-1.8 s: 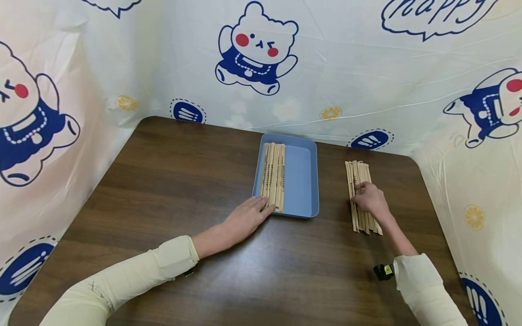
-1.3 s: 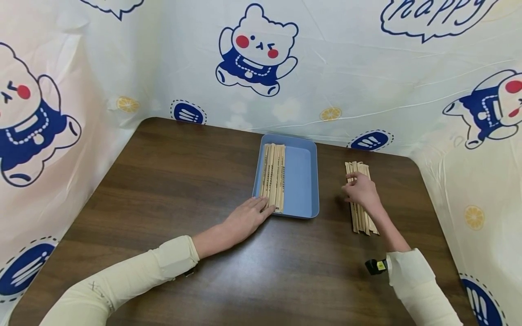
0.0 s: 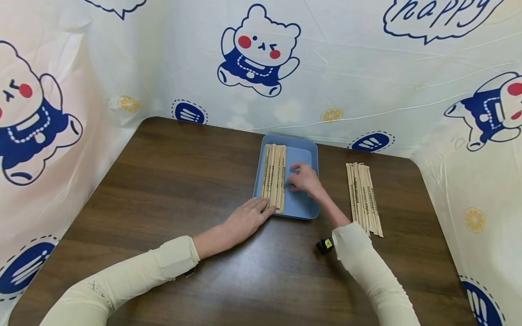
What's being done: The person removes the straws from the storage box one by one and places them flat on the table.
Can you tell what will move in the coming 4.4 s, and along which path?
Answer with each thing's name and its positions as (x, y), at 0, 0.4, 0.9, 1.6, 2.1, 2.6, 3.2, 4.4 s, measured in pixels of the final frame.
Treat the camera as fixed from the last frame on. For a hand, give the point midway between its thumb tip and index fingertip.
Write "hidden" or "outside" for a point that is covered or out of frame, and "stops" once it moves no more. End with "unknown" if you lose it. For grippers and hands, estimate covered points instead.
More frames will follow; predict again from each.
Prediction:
paper-wrapped straw: (283, 180) (283, 180) (283, 180) (288, 179) (298, 174) (329, 175) (349, 188) (346, 193)
right hand: (283, 174) (280, 176) (279, 176) (281, 176) (292, 170) (321, 170) (342, 183) (330, 174)

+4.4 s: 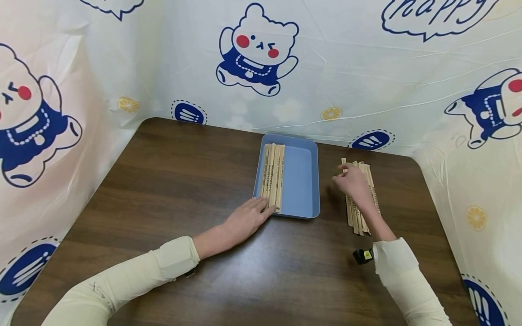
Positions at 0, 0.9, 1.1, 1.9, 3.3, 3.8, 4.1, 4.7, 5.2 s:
paper-wrapped straw: hidden (281, 179) (281, 179) (281, 177) (310, 171) (331, 175) (340, 183) (347, 192) (347, 194)
right hand: (329, 173) (281, 176) (277, 177) (274, 177) (304, 169) (326, 173) (335, 180) (342, 189) (343, 191)

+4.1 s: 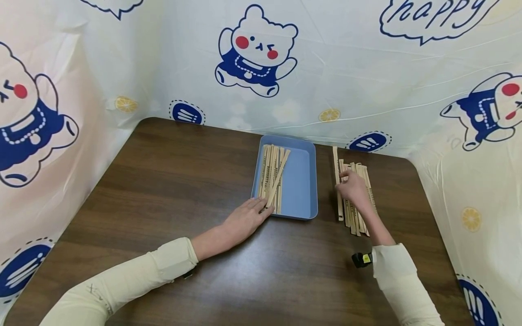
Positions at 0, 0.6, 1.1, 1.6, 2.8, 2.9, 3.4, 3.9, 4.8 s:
paper-wrapped straw: (338, 184) (345, 193) stops
right hand: (333, 181) (339, 190) (341, 192) (339, 187) (292, 215) stops

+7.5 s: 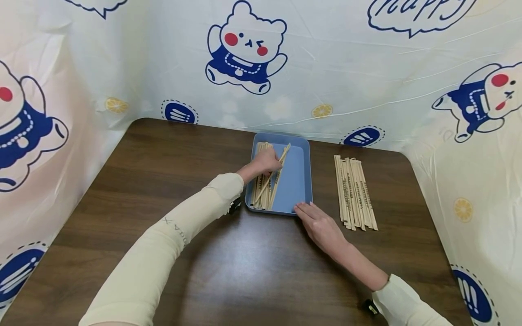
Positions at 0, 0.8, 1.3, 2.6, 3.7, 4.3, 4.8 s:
paper-wrapped straw: (272, 173) (264, 162) (246, 159) (234, 171) stops
left hand: (268, 166) (259, 150) (240, 145) (229, 161) (235, 155) (258, 153) (270, 161)

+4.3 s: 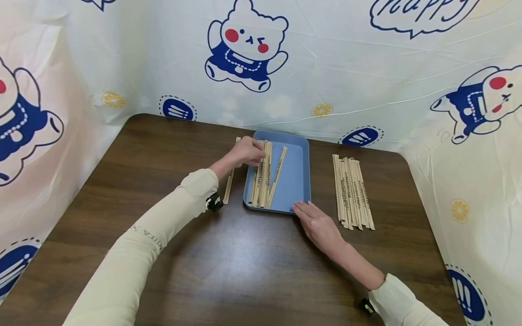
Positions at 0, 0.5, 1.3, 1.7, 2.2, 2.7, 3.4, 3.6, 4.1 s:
paper-wrapped straw: (277, 177) (277, 177) (277, 177) (279, 177) (279, 176) (273, 169) (239, 162) (233, 166) (229, 169)
left hand: (257, 152) (269, 160) (270, 169) (272, 170) (270, 170) (262, 161) (231, 154) (226, 158) (220, 162)

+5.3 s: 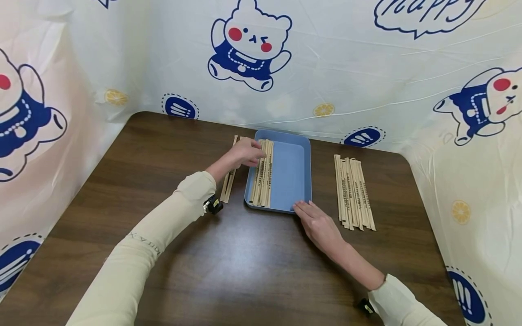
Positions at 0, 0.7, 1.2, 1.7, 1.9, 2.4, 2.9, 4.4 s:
paper-wrapped straw: hidden hidden (269, 173) (269, 173) (269, 173) (268, 174) (263, 167) (225, 167)
left hand: (255, 150) (263, 155) (261, 162) (259, 165) (260, 166) (260, 164) (259, 153) (220, 155)

